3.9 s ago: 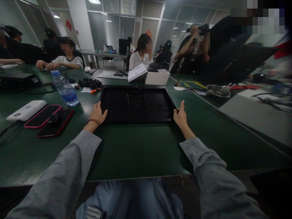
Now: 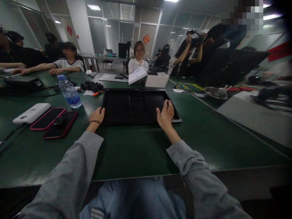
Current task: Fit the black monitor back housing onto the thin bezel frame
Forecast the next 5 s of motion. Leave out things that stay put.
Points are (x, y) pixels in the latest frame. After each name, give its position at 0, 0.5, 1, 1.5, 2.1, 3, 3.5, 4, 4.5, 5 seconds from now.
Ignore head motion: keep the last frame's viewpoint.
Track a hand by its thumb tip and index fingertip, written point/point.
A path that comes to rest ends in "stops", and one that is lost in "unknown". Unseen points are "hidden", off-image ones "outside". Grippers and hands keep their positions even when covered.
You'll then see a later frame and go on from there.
left hand: (104, 109)/(102, 109) (104, 109)/(102, 109) (104, 109)/(102, 108) (104, 109)/(102, 109) (104, 109)/(102, 109) (104, 109)/(103, 109) (103, 109)/(101, 109) (103, 110)/(101, 108) (98, 109)/(96, 109) (98, 108)/(96, 108)
right hand: (158, 109)/(166, 100) (137, 116)/(139, 106) (167, 110)/(176, 105) (167, 110)/(174, 106) (151, 102)/(156, 93) (117, 108)/(113, 101) (161, 114)/(161, 106) (172, 112)/(175, 106) (167, 108)/(169, 106) (170, 110)/(171, 105)

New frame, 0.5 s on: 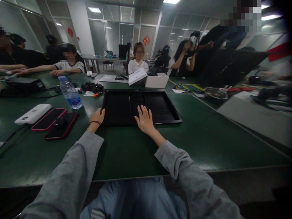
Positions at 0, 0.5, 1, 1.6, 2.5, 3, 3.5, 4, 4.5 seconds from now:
left hand: (104, 110)/(103, 109) (104, 110)/(103, 109) (104, 110)/(103, 109) (105, 110)/(103, 109) (105, 110)/(103, 109) (104, 110)/(102, 109) (104, 111)/(101, 109) (99, 110)/(97, 109) (98, 109)/(96, 109)
right hand: (137, 116)/(139, 106) (167, 110)/(176, 105) (167, 111)/(174, 106) (151, 103)/(156, 94) (118, 109)/(113, 102) (161, 115)/(161, 106) (172, 112)/(175, 106) (168, 109)/(169, 106) (170, 111)/(171, 105)

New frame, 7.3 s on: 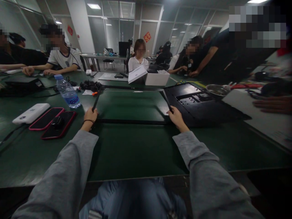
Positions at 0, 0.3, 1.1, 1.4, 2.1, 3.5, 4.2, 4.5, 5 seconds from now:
black monitor back housing: (196, 103) (196, 103) (196, 103) (196, 103) (196, 103) (152, 100) (139, 106) stops
thin black monitor bezel frame: (132, 105) (139, 91) (133, 107) (133, 110) (135, 108) (141, 88) (138, 100) (137, 103) (137, 104)
left hand: (96, 109)/(97, 110) (98, 105)/(96, 103) (99, 112)/(98, 110) (99, 113)/(99, 111) (114, 124)/(113, 116) (110, 109)/(107, 108) (112, 117)/(108, 114) (112, 120)/(108, 118) (111, 118)/(108, 118)
right hand: (168, 111)/(169, 105) (180, 105)/(183, 99) (169, 112)/(169, 110) (169, 113)/(168, 112) (203, 110)/(228, 105) (175, 109)/(181, 101) (173, 107)/(175, 100) (174, 110)/(175, 103) (173, 112)/(174, 105)

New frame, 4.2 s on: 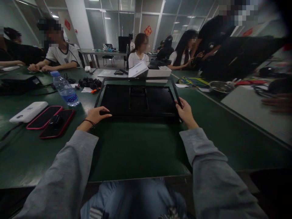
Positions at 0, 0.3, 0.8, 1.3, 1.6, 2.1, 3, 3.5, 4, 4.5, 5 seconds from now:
left hand: (111, 115)/(108, 112) (112, 118)/(108, 116) (111, 116)/(108, 117) (101, 109)/(99, 108) (103, 109)/(100, 110) (104, 110)/(100, 109) (118, 113)/(114, 102) (112, 108)/(107, 99) (106, 107)/(97, 100) (104, 108)/(100, 104) (103, 108)/(100, 108)
right hand: (175, 104)/(177, 97) (176, 107)/(177, 100) (175, 110)/(176, 103) (175, 110)/(176, 103) (176, 110)/(177, 103) (176, 110)/(178, 103) (159, 108)/(165, 97) (162, 106)/(170, 96) (171, 105)/(181, 97) (174, 106)/(179, 102) (175, 107)/(178, 102)

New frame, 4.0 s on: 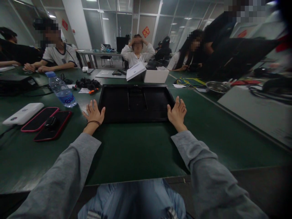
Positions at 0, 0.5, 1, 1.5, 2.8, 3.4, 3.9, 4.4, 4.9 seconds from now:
left hand: (104, 108)/(95, 100) (102, 109)/(98, 105) (101, 109)/(98, 108) stops
right hand: (169, 105)/(179, 97) (172, 106)/(176, 102) stops

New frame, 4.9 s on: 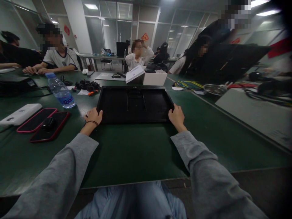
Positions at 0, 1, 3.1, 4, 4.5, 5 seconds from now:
black monitor back housing: (136, 105) (134, 107) (196, 102) stops
thin black monitor bezel frame: (136, 105) (134, 106) hidden (138, 90) (133, 99) (136, 89)
left hand: (101, 111)/(98, 109) (97, 111)/(93, 109) (100, 111)/(98, 111) (96, 108)/(94, 102) (93, 109)/(92, 106) (93, 106)/(92, 105)

